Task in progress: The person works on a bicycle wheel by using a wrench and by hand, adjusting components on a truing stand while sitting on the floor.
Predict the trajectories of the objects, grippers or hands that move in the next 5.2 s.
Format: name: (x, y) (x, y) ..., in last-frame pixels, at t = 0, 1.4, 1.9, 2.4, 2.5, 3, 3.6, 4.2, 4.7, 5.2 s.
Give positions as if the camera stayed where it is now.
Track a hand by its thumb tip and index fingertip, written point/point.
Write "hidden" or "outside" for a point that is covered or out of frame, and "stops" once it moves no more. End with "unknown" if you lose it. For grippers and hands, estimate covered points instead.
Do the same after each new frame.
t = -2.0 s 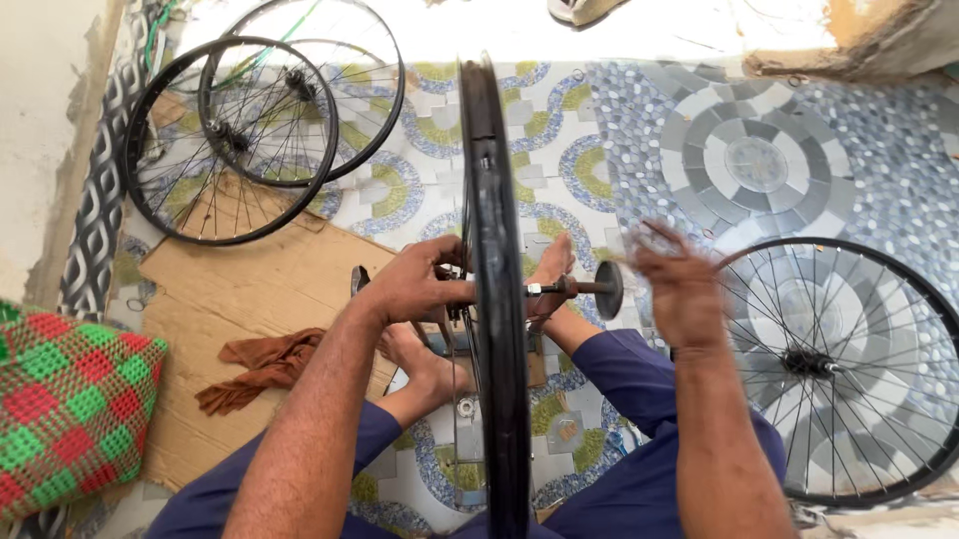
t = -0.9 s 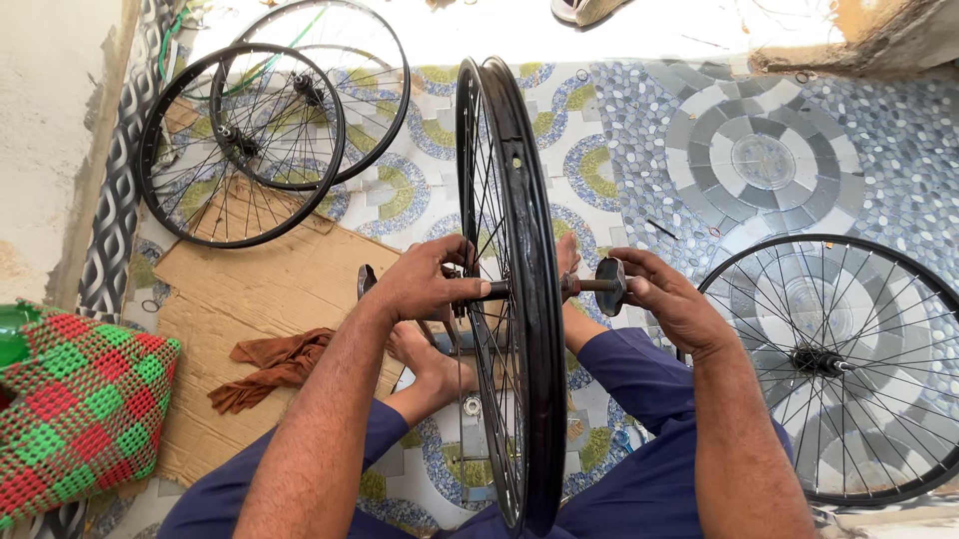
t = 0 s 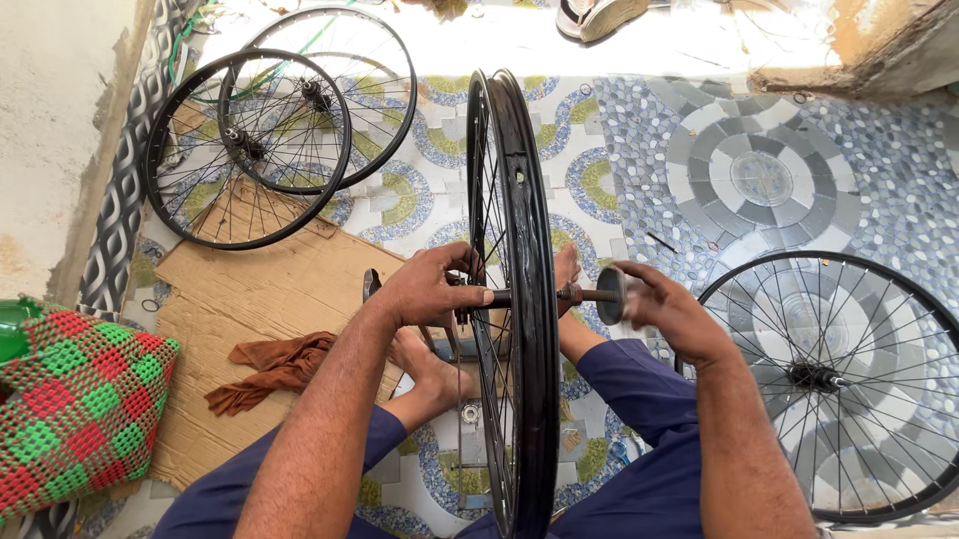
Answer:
black truing stand screw knob: (610, 295) hidden (621, 301) (605, 271) (606, 273) (614, 275) (610, 289) (612, 281) hidden hidden
black truing stand screw knob: (372, 287) (399, 280) (396, 279) (376, 298) (389, 284) (388, 288) (398, 287) (393, 286) (389, 295) (392, 287)
left hand: (487, 301)/(477, 275) (434, 267)/(414, 263) (429, 262)/(410, 258) (420, 275)/(401, 260) (421, 256)/(407, 256) (427, 276)/(401, 264) (427, 271)/(406, 263) (426, 261)/(410, 262) (424, 276)/(402, 264) (428, 263)/(406, 252)
right hand: (624, 307)/(623, 271) (587, 276)/(583, 256) (593, 275)/(600, 271) (585, 273)/(592, 271) (579, 270)/(588, 265) (589, 263)/(597, 257) (589, 270)/(592, 260) (595, 257)/(598, 250) (581, 280)/(595, 270) (566, 264)/(581, 263)

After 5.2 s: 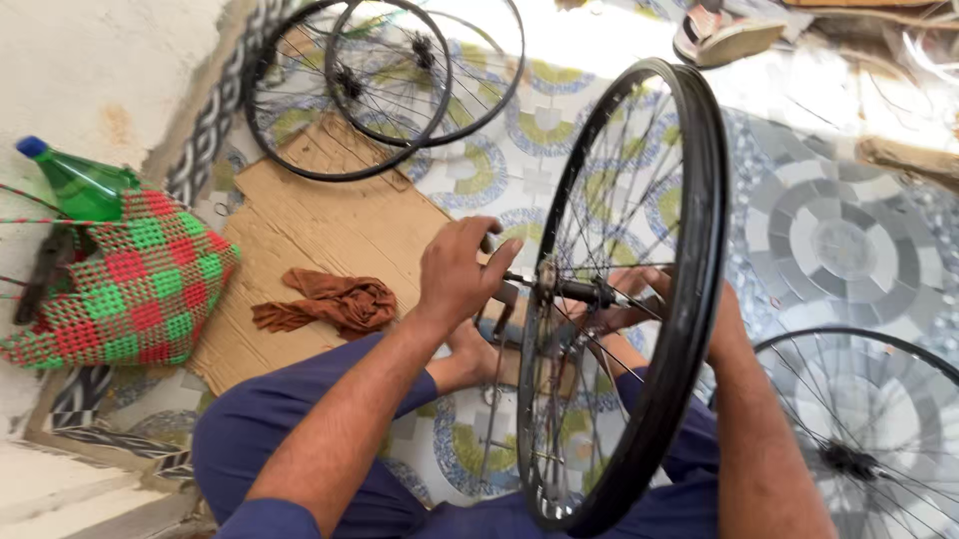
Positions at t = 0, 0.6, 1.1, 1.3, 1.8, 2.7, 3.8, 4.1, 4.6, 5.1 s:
black truing stand screw knob: (482, 250) (478, 238) hidden hidden hidden hidden hidden hidden (459, 254) (459, 254)
left hand: (515, 236)/(493, 220) (517, 242)/(499, 224) (523, 259)/(508, 237) (525, 291)/(522, 256) (521, 291)/(520, 248) (519, 265)/(519, 241) (525, 292)/(525, 271) (511, 281)/(515, 268) (562, 421)/(539, 360) (566, 421)/(538, 356)
right hand: (646, 270)/(653, 274) (658, 283)/(667, 273) (644, 283)/(650, 278) (606, 311)/(607, 310) (607, 307)/(619, 280) (614, 316)/(633, 272) (615, 304)/(615, 281) (600, 315)/(633, 295) (625, 298)/(631, 278) (619, 292)/(630, 278)

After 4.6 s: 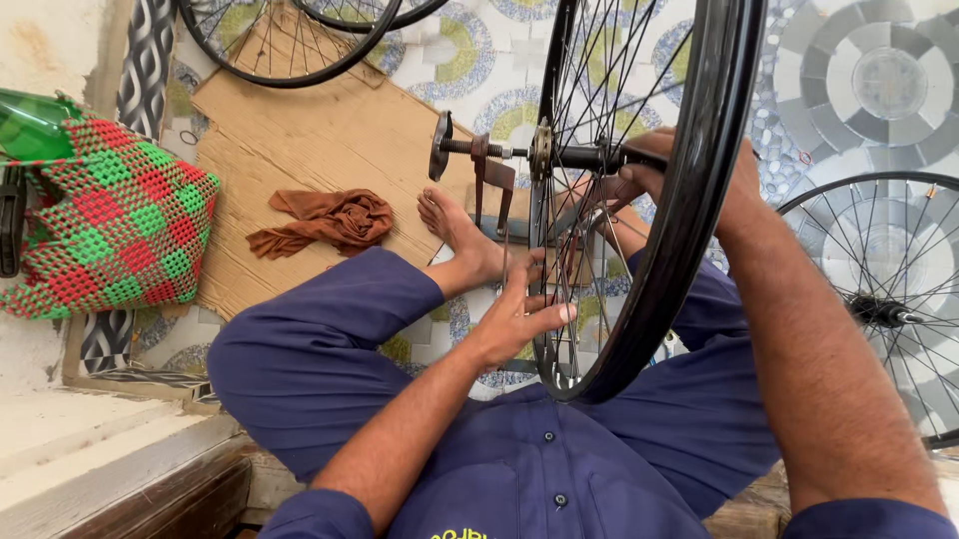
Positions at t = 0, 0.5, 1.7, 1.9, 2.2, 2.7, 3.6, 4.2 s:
black spoked bicycle wheel: (629, 159) (626, 157) (618, 137) (618, 137) (618, 137) (618, 137) (618, 137) (506, 134)
black truing stand screw knob: hidden hidden (713, 155) (709, 156) (705, 157) (697, 159) (688, 148) (684, 165)
black truing stand screw knob: (441, 145) (441, 145) (445, 128) (452, 130) (450, 124) (447, 124) (444, 110) (408, 129)
left hand: (564, 309)/(540, 254) (568, 309)/(538, 250) (485, 110)/(469, 109) (492, 113)/(466, 129) (488, 102)/(468, 125) (485, 98)/(466, 117) (473, 88)/(457, 101) (439, 276)/(443, 270)
right hand: (628, 176)/(636, 152) (622, 169)/(635, 153) (677, 148)/(693, 138) (662, 149)/(672, 132) (685, 131)/(692, 120) (679, 130)/(689, 142) (685, 112)/(684, 125) (762, 377)/(769, 378)

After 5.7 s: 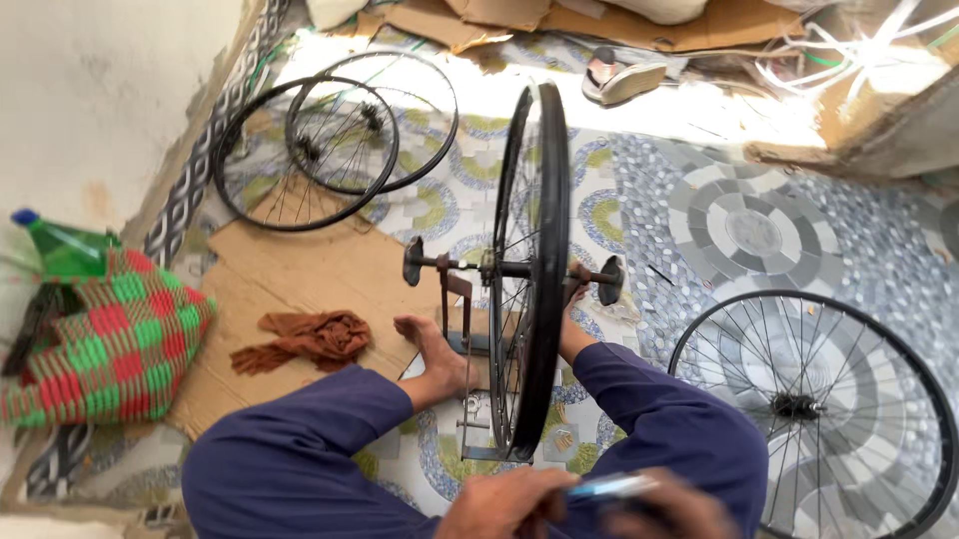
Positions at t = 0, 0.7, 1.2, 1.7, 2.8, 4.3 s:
blue and silver open-end wrench: (607, 488) (390, 280) (426, 255) (422, 246) hidden (462, 289)
blue and silver open-end wrench: (622, 488) (718, 423) (640, 427) (635, 417) (628, 430) (586, 405)
left hand: (565, 533)/(560, 486) (402, 273)/(418, 278) (440, 250)/(442, 254) (412, 255)/(436, 267) (444, 284)/(444, 280) (468, 297)/(455, 293)
right hand: (631, 521)/(630, 491) (679, 431)/(676, 432) (636, 433)/(635, 452) (633, 414)/(632, 424) (628, 437)/(633, 441) (584, 422)/(585, 411)

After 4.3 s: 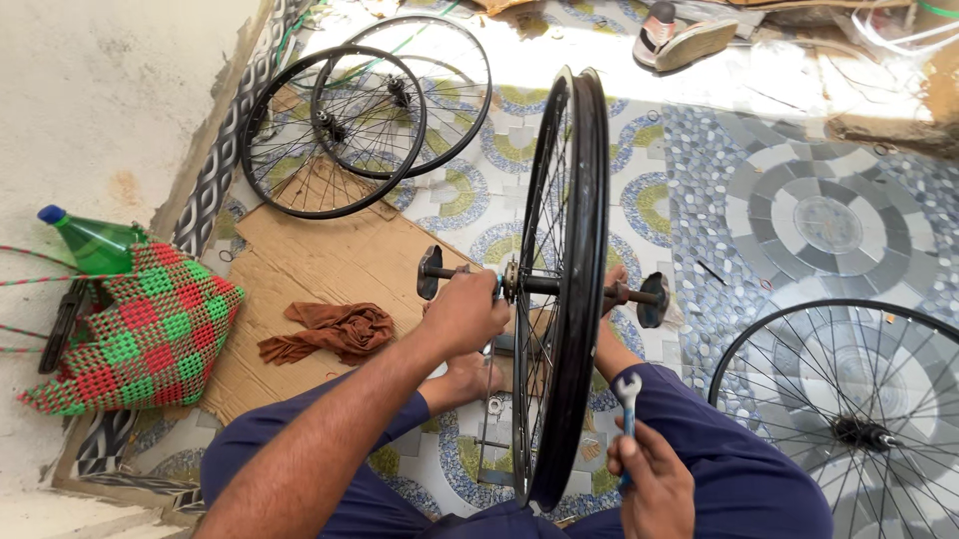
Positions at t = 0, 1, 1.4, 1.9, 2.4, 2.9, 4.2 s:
blue and silver open-end wrench: (628, 424) (603, 366) (610, 354) (614, 360) (618, 366) (624, 338) (638, 348)
left hand: (502, 306)/(488, 300) (499, 290)/(496, 266) stops
right hand: (624, 443)/(626, 429) (586, 336)/(587, 315) (577, 331)/(580, 318) (567, 343)/(570, 333) (598, 348)/(603, 335) (608, 335)/(599, 334) (629, 340)/(630, 326)

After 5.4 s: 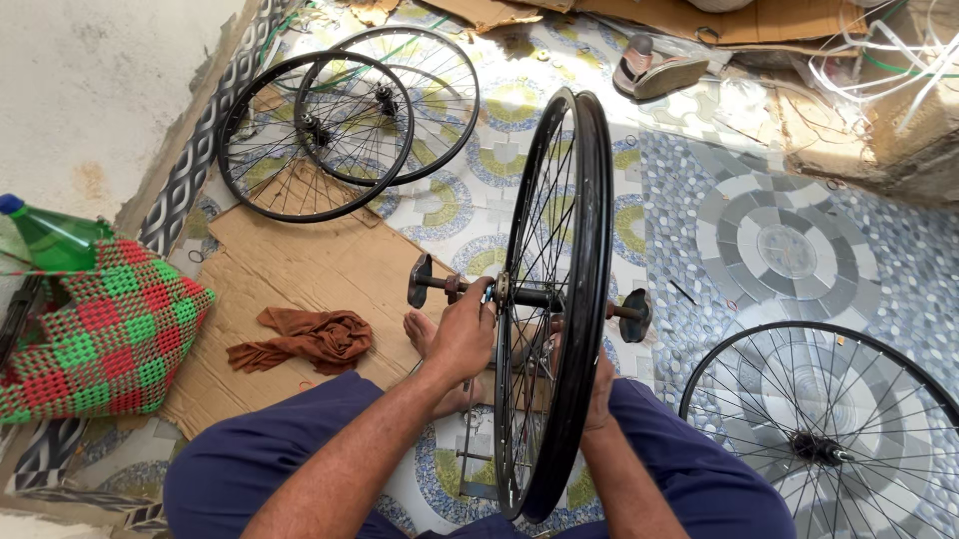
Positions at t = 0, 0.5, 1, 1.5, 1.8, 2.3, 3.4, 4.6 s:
black spoked bicycle wheel: (551, 301) (551, 301) (551, 301) (551, 301) (551, 301) (551, 301) (565, 309) (576, 297)
blue and silver open-end wrench: (487, 296) (488, 296) (490, 294) (488, 289) (484, 304) outside hidden hidden
blue and silver open-end wrench: hidden hidden (606, 327) (604, 302) (635, 363) outside hidden hidden
left hand: (491, 304)/(486, 280) (493, 303)/(488, 280) (492, 303)/(485, 277) (491, 299)/(485, 273) (483, 321)/(481, 288) (504, 469)/(487, 403) (573, 512)/(563, 433) (494, 503)/(500, 478)
right hand: (558, 339)/(560, 325) (558, 333)/(566, 330) (562, 337)/(573, 321) (562, 317)/(579, 291) (606, 325)/(599, 324) (628, 525)/(617, 508) (549, 467)/(553, 454) (554, 475)/(558, 466)

